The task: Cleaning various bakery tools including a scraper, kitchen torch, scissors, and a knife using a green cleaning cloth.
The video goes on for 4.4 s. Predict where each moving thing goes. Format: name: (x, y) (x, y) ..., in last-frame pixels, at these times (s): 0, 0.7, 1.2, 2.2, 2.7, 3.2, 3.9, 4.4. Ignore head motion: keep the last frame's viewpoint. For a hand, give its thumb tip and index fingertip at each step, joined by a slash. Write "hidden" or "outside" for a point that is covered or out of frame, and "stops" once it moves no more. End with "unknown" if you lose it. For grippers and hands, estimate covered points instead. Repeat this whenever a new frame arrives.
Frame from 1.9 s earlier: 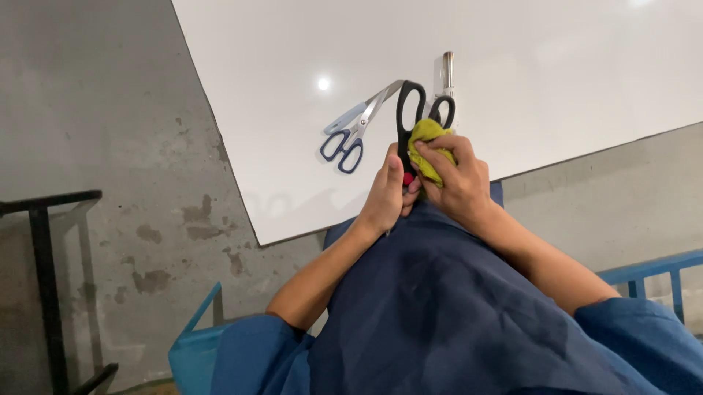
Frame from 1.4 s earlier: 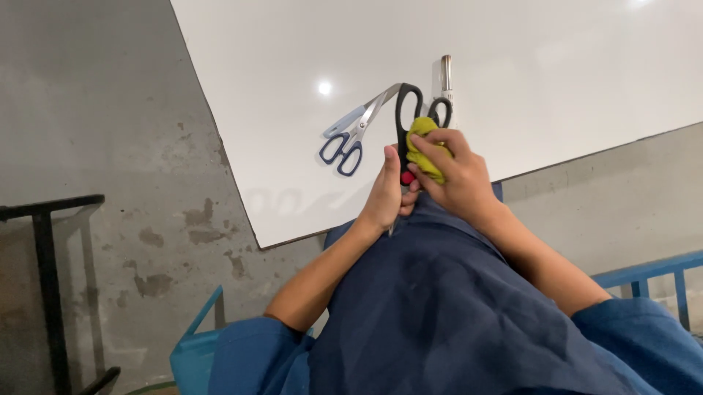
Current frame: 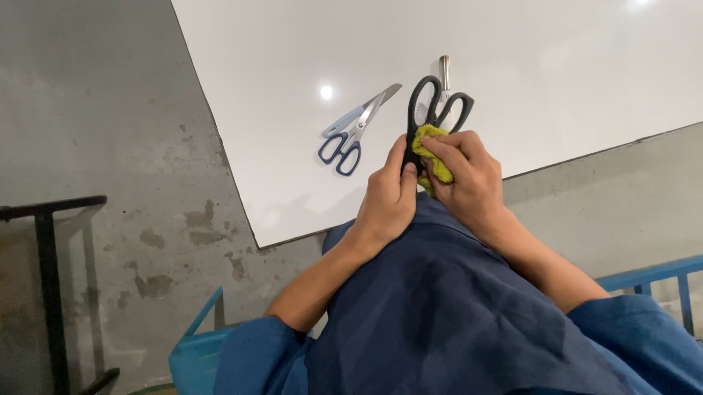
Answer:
black-handled kitchen scissors: (415, 145) (423, 151) (421, 164) (414, 143) (409, 140) (427, 143) (404, 123) (417, 136)
green cleaning cloth: (434, 154) (458, 185) (430, 122) (451, 104) (491, 92) (467, 119) (507, 104) (456, 112)
left hand: (411, 164)/(409, 131) (413, 165)/(417, 137) (427, 173)/(428, 140) (418, 155)/(422, 138) (404, 154)/(410, 135) (423, 157)/(424, 136) (397, 140)/(398, 122) (412, 150)/(413, 130)
right hand: (426, 156)/(425, 137) (457, 156)/(451, 141) (420, 123)/(423, 114) (413, 157)/(435, 113) (516, 57)/(507, 50) (470, 93)/(464, 90) (538, 83)/(516, 76) (457, 82)/(451, 76)

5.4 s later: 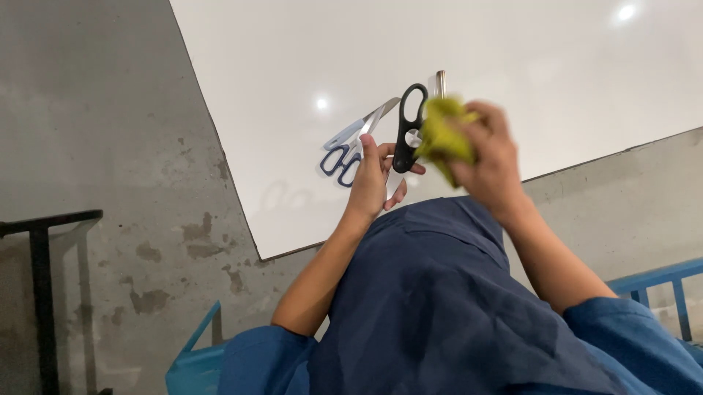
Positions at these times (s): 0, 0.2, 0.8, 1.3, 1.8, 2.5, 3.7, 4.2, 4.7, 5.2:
black-handled kitchen scissors: (408, 148) (429, 129) (438, 119) (430, 153) (442, 156) (440, 164) (412, 156) (412, 159) (420, 131) (382, 114)
green cleaning cloth: (444, 134) (421, 160) (428, 153) (519, 78) (499, 126) (449, 107) (444, 121) (472, 89) (424, 164) (444, 168)
left hand: (364, 135)/(415, 154) (380, 144)/(414, 179) (377, 148)/(430, 159) (386, 145)/(428, 166) (410, 170)/(442, 164) (430, 202)/(440, 183) (420, 187)/(425, 159) (409, 181)/(416, 174) (399, 154)/(415, 147) (367, 129)/(382, 118)
right hand: (440, 152)/(445, 121) (422, 181)/(411, 159) (428, 173)/(419, 154) (515, 77)/(525, 63) (497, 136)/(520, 111) (447, 124)/(443, 98) (440, 153)/(438, 127) (474, 65)/(487, 56) (419, 182)/(412, 148) (440, 178)/(439, 153)

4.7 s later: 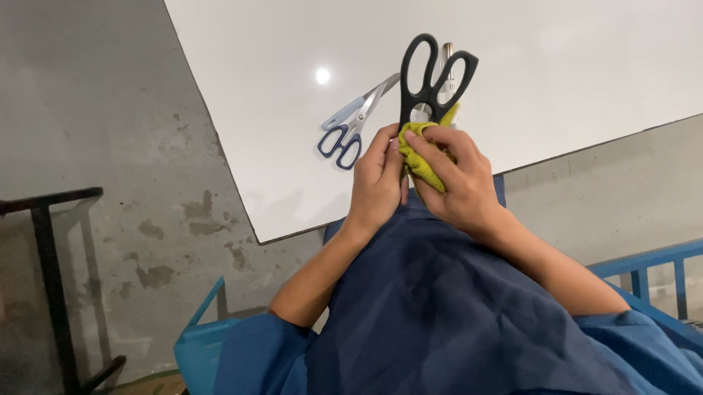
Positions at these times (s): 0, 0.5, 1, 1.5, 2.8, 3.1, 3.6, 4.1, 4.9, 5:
black-handled kitchen scissors: (420, 116) (377, 100) (414, 113) (406, 114) (416, 92) (411, 104) (423, 113) (415, 110) (414, 103) (418, 110)
green cleaning cloth: (423, 154) (444, 157) (424, 153) (442, 124) (415, 136) (416, 145) (455, 174) (480, 162) (481, 148) (489, 140)
left hand: (397, 141)/(415, 133) (361, 116)/(377, 103) (393, 137)/(412, 131) (391, 137)/(409, 129) (382, 135)/(413, 127) (388, 135)/(410, 128) (399, 140)/(418, 123) (383, 135)/(409, 114) (398, 136)/(398, 91) (411, 146)/(403, 96)
right hand: (418, 171)/(410, 137) (441, 167)/(439, 140) (417, 159)/(414, 141) (437, 123)/(443, 104) (413, 160)/(420, 133) (421, 169)/(410, 144) (472, 167)/(478, 138) (491, 149)/(485, 134) (504, 139)/(497, 114) (525, 134)/(509, 105)

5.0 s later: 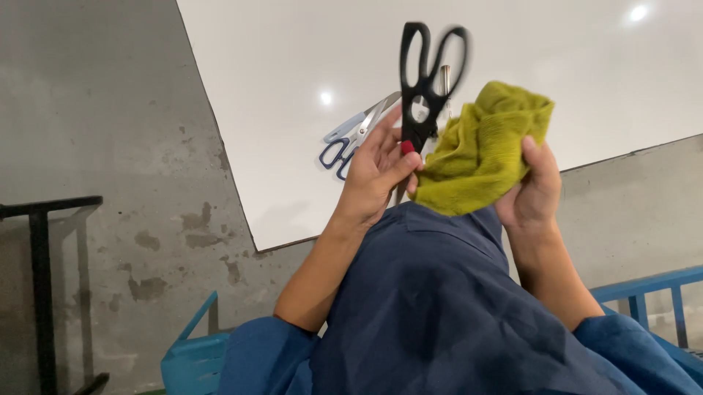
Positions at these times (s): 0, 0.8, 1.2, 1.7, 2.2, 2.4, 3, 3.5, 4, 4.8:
black-handled kitchen scissors: (417, 116) (403, 145) (410, 134) (411, 146) (332, 89) (328, 96) stops
blue-handled scissors: (356, 136) (356, 136) (356, 136) (356, 136) (356, 136) (356, 136) (357, 135) (394, 138) (416, 185) (420, 184)
green cleaning cloth: (483, 149) (497, 96) (491, 111) (498, 106) (498, 106) (494, 109) (518, 105) (467, 124) (423, 150) (425, 142)
left hand: (411, 151)/(404, 105) (392, 168)/(400, 144) (387, 161)/(403, 137) (388, 167)/(398, 159) (319, 110)/(324, 109) (313, 116)/(313, 113) (356, 169)/(337, 147) (390, 174)/(388, 142) (422, 197)/(424, 179) (420, 197)/(426, 181)
right hand: (517, 144)/(502, 118) (511, 64)/(519, 51) (509, 99)/(527, 86) (451, 125)/(437, 126) (482, 126)/(493, 117) (481, 128)/(510, 110) (534, 104)/(543, 105) (510, 104)/(500, 90) (415, 144)/(407, 141) (423, 152)/(412, 141)

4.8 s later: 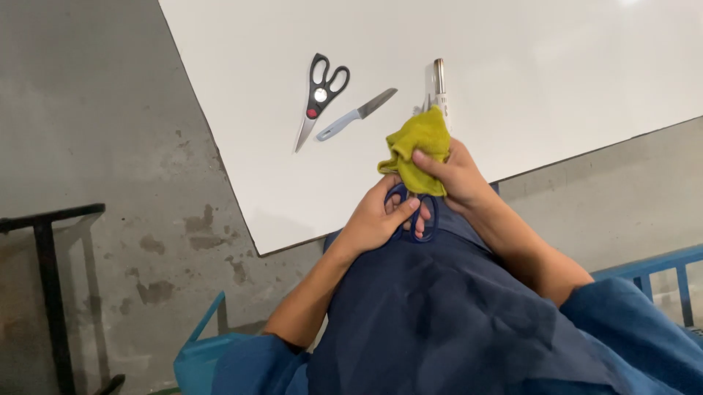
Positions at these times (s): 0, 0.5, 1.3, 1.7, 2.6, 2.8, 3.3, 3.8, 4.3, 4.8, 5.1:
blue-handled scissors: (414, 197) (409, 188) (402, 164) (402, 139) (426, 147) (428, 150) (394, 179) (378, 116) (349, 145) (359, 190) (336, 173)
green cleaning cloth: (418, 150) (529, 56) (424, 132) (488, 109) (455, 138) (461, 141) (411, 160) (398, 154) (408, 162) (389, 197) (387, 174)
left hand: (418, 203)/(423, 186) (411, 212)/(411, 206) (405, 190)/(399, 157) (405, 172)/(391, 143) (422, 183)/(416, 155) (411, 184)/(407, 181) (402, 186)/(399, 172) (370, 153)/(379, 152) (368, 156)/(359, 119) (347, 133)/(365, 154) (291, 127)/(321, 143)
right hand: (418, 157)/(407, 146) (547, 38)/(539, 31) (424, 117)/(420, 110) (525, 75)/(496, 69) (456, 125)/(450, 121) (456, 131)/(451, 124) (426, 157)/(450, 119) (408, 158)/(414, 133) (408, 161)/(401, 147) (381, 200)/(391, 182) (376, 186)/(375, 168)

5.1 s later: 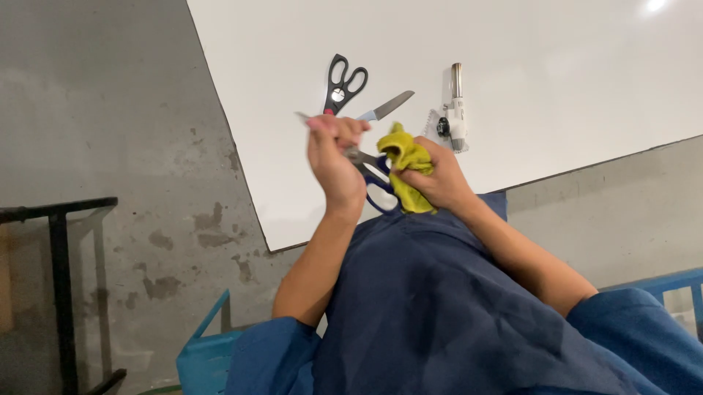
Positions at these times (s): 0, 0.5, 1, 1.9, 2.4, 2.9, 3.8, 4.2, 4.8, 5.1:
blue-handled scissors: (360, 160) (388, 144) (396, 148) (406, 168) (405, 171) (399, 124) (395, 149) (404, 128) (390, 137) (406, 130)
green cleaning cloth: (406, 167) (439, 142) (442, 139) (439, 162) (505, 93) (407, 162) (507, 128) (397, 160) (454, 92) (420, 161)
left hand: (313, 117)/(341, 135) (324, 183)/(345, 161) (398, 167)/(412, 174) (404, 172)/(413, 194) (405, 182)/(408, 200) (366, 175)/(403, 194) (397, 161)/(397, 153) (417, 189)/(402, 158) (388, 158)/(391, 150) (405, 148)/(395, 143)
right hand: (392, 181)/(392, 164) (436, 125)/(426, 127) (433, 138)/(427, 121) (468, 119)/(400, 124) (550, 55)/(508, 50) (405, 171)/(409, 151) (507, 122)/(503, 103) (416, 161)/(399, 141) (487, 61)/(485, 65) (434, 126)/(409, 124)

